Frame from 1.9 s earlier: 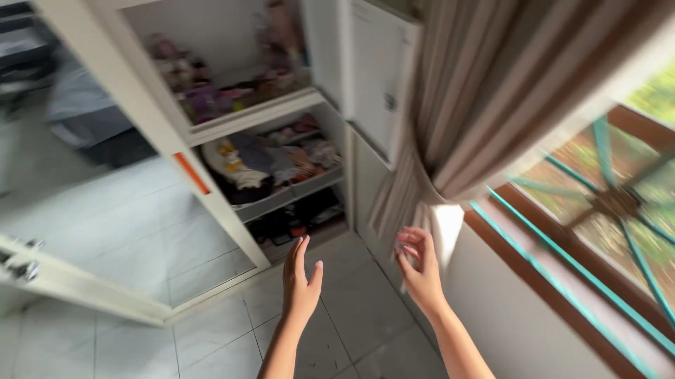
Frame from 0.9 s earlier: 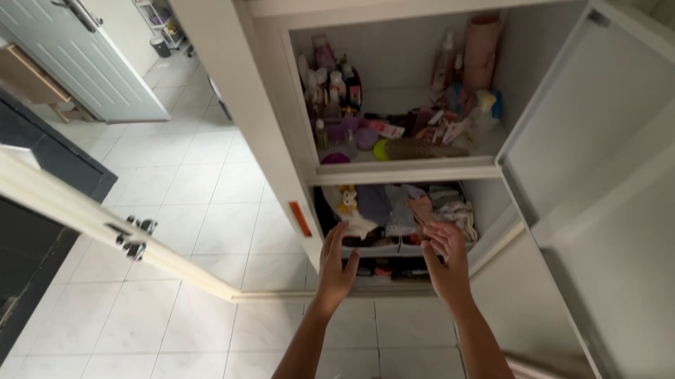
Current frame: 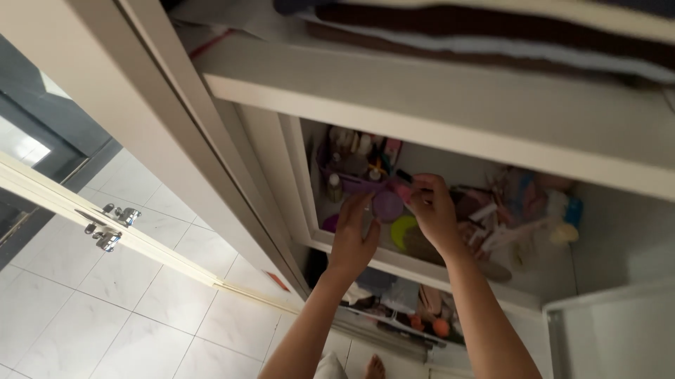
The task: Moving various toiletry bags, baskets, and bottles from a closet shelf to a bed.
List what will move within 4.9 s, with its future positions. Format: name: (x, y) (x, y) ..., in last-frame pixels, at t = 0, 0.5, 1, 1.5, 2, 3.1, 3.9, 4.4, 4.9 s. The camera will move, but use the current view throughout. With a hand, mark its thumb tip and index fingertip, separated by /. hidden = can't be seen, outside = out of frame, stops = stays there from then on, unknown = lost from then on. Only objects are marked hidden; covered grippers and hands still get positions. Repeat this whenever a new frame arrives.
purple basket of toiletries: (356, 160) (360, 166) (358, 172) (354, 173) (359, 173) (432, 197) (437, 249) (432, 292) (419, 290)
left hand: (377, 219)/(373, 192) (374, 194)/(369, 169) (367, 192)/(366, 170) (367, 193)/(365, 172) (368, 191)/(371, 164) (369, 158)/(376, 150) (379, 238)/(386, 209) (374, 268)/(404, 244) (360, 265)/(390, 243)
right hand: (412, 193)/(415, 179) (402, 159)/(407, 157) (404, 150)/(408, 150) (429, 200)/(430, 200) (425, 177)/(425, 181) (497, 168)/(483, 179) (490, 267)/(479, 265) (477, 343)/(463, 330) (464, 342)/(453, 327)

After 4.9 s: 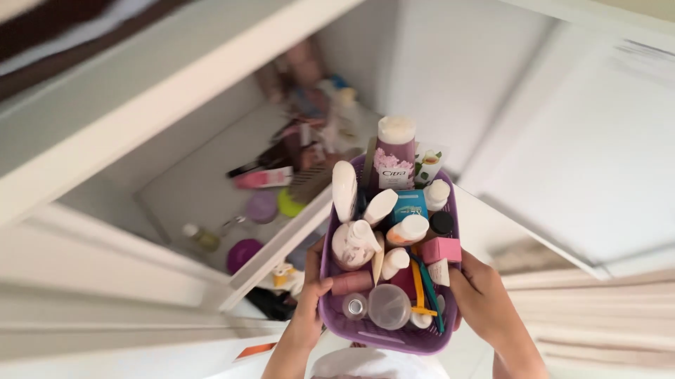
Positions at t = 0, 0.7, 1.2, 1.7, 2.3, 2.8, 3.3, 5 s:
left hand: (330, 279)/(337, 234) outside outside unknown
right hand: (448, 265)/(432, 259) outside unknown

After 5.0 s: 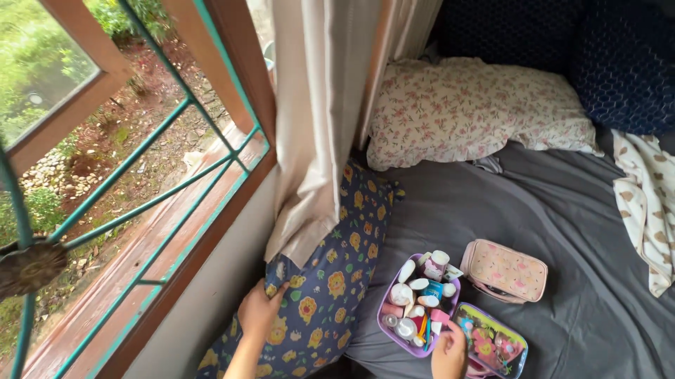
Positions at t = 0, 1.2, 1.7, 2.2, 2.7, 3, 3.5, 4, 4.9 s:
navy pillow with yellow cartoon print: (316, 284) hidden hidden (452, 335) outside (601, 72) (601, 72) (601, 72) hidden
right hand: (442, 332)/(449, 320) outside outside outside/(498, 352) outside/(666, 113) (527, 320)/(527, 303) (485, 320)/(481, 308) (397, 367)/(394, 348) outside

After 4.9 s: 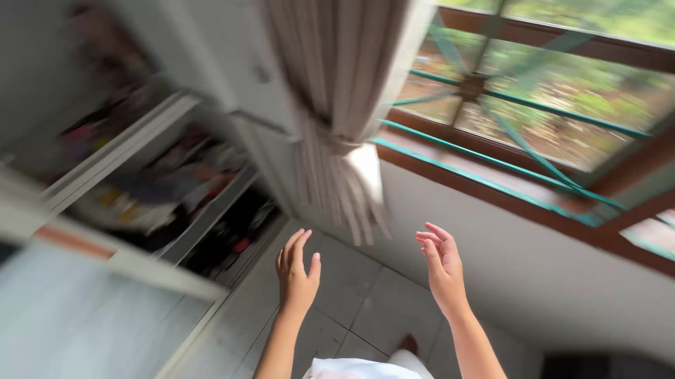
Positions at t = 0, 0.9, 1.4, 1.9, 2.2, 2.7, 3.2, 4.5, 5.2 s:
pink cylindrical cup with ridged rim: hidden hidden (78, 12) (78, 12) hidden hidden hidden hidden (64, 95)
left hand: (316, 255)/(308, 232) (210, 225)/(186, 216) (141, 193)/(117, 184) (102, 168)/(81, 158) (79, 136)/(60, 123) (66, 104)/(52, 91) (65, 111)/(53, 101) (66, 107)/(52, 97) (61, 83)/(33, 74)
right hand: (428, 243)/(427, 226) (274, 159)/(264, 150) (200, 130)/(200, 126) (155, 121)/(153, 115) (105, 76)/(97, 64) (71, 23)/(67, 8) (123, 56)/(119, 43) (117, 55)/(112, 48) (46, 77)/(33, 60)

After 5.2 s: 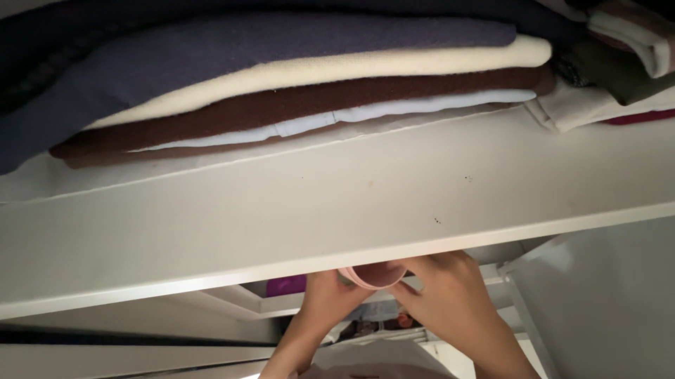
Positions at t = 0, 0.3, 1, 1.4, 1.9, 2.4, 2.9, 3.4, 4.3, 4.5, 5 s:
pink cylindrical cup with ridged rim: (373, 273) (368, 285) (391, 287) (416, 286) (437, 300) (370, 355) (329, 302) (325, 244) hidden hidden hidden
left hand: (389, 276)/(364, 232) (388, 274)/(369, 238) (404, 289)/(374, 248) (431, 304)/(386, 254) (445, 329)/(411, 265) outside/(367, 312) (361, 339)/(345, 273) (351, 228)/(322, 209) (330, 171)/(319, 156) (326, 178)/(315, 162) (341, 178)/(330, 163)
right hand: (383, 281)/(389, 250) (388, 291)/(392, 276) (405, 304)/(409, 279) (425, 311)/(431, 278) (438, 334)/(447, 293) outside/(393, 338) outside/(397, 344) (392, 330)/(411, 285) (429, 151)/(434, 128) (453, 163)/(458, 140) (438, 164)/(442, 141)

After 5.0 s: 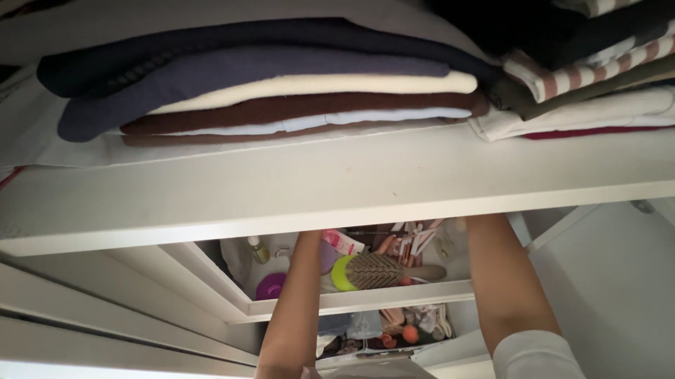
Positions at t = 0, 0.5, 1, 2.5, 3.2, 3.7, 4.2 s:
pink cylindrical cup with snap straps: hidden hidden (375, 270) outside hidden hidden hidden
left hand: (343, 189)/(333, 174) (390, 235)/(368, 206) (378, 280)/(347, 236) outside unknown
right hand: (435, 175)/(439, 154) (432, 219)/(435, 200) (380, 308)/(375, 296) unknown

